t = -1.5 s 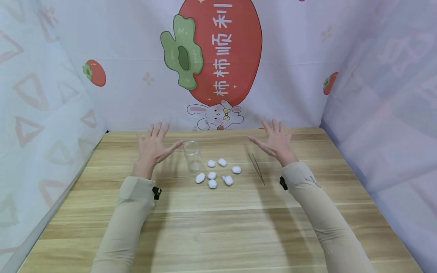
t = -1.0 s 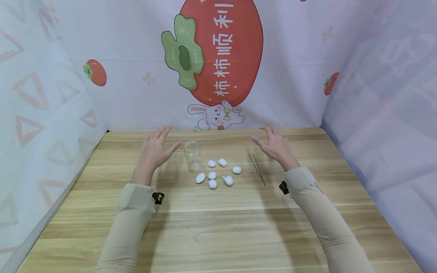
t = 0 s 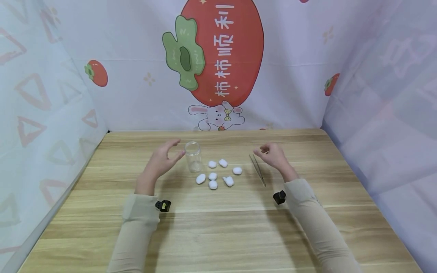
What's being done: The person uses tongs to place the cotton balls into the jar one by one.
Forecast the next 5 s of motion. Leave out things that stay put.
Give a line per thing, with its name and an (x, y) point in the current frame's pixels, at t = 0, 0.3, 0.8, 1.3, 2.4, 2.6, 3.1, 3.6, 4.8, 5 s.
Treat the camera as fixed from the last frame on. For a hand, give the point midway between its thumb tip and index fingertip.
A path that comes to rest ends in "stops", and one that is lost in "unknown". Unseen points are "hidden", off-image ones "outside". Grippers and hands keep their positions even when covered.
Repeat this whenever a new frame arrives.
left hand: (181, 146) (184, 148) (186, 149) (188, 152) (193, 151) stops
right hand: (258, 150) (258, 156) (260, 164) (260, 170) (258, 174) (259, 174) (259, 172) (257, 170) stops

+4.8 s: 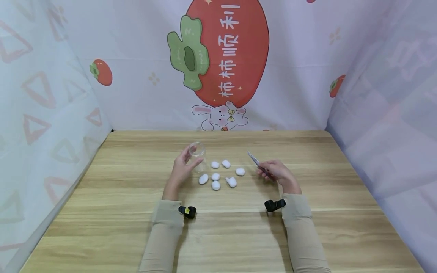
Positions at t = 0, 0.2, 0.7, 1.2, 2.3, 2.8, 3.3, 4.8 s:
metal tweezers: (260, 166) (260, 166) (261, 169) (260, 172) (259, 176) (259, 176) (260, 173) (252, 163)
white cotton ball: (240, 171) (240, 171) (240, 171) (240, 171) (240, 171) (240, 172) (241, 170) (232, 157)
right hand: (258, 168) (259, 168) (259, 171) (260, 175) (259, 179) (258, 178) (259, 177) (251, 167)

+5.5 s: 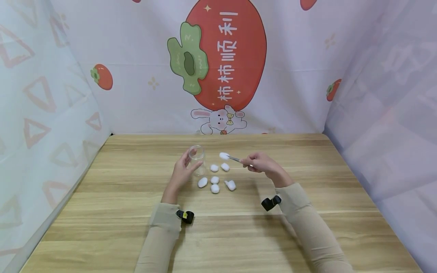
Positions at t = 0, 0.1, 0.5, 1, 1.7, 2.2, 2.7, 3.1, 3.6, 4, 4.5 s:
metal tweezers: (244, 162) (242, 162) (237, 161) (233, 158) (227, 156) (221, 154) (219, 154) (217, 155) (217, 155) (218, 156) (223, 157)
white cotton ball: (224, 155) (222, 156) (217, 155) (213, 152) (207, 149) (202, 148) (199, 148) (198, 149) hidden hidden hidden
right hand: (243, 166) (241, 165) (237, 164) (232, 161) (226, 159) (221, 157) (218, 157) (216, 158) (216, 159) (216, 159) (222, 160)

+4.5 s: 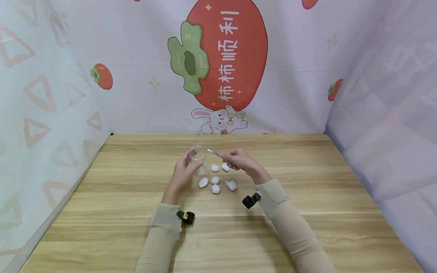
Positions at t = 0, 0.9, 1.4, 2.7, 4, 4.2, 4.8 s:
metal tweezers: (223, 158) (234, 160) (238, 162) (245, 168) (242, 171) stops
right hand: (223, 160) (232, 162) (235, 164) (242, 171) (241, 175) stops

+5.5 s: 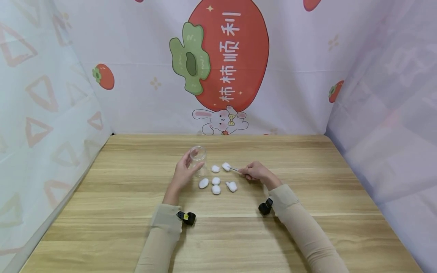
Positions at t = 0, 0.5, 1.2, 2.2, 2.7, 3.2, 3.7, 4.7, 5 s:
metal tweezers: (243, 173) (243, 173) (242, 169) (240, 164) (240, 161) (237, 159) (232, 158) (223, 157) (221, 157)
white cotton ball: (226, 166) (227, 166) (226, 163) (223, 158) (221, 154) (220, 151) (213, 150) (204, 150) (203, 149)
right hand: (241, 175) (243, 175) (242, 173) (240, 169) (239, 165) (237, 163) (232, 161) (221, 161) (219, 161)

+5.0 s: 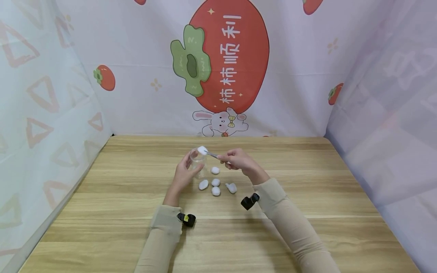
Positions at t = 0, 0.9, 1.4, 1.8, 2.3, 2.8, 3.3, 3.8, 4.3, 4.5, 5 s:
metal tweezers: (221, 159) (218, 159) (219, 159) (220, 160) (225, 160) (228, 162) (232, 163) (233, 168) (234, 171) stops
white cotton ball: (203, 150) (204, 169) stops
right hand: (219, 162) (217, 163) (218, 163) (219, 163) (223, 163) (225, 164) (228, 165) (229, 170) (230, 173) stops

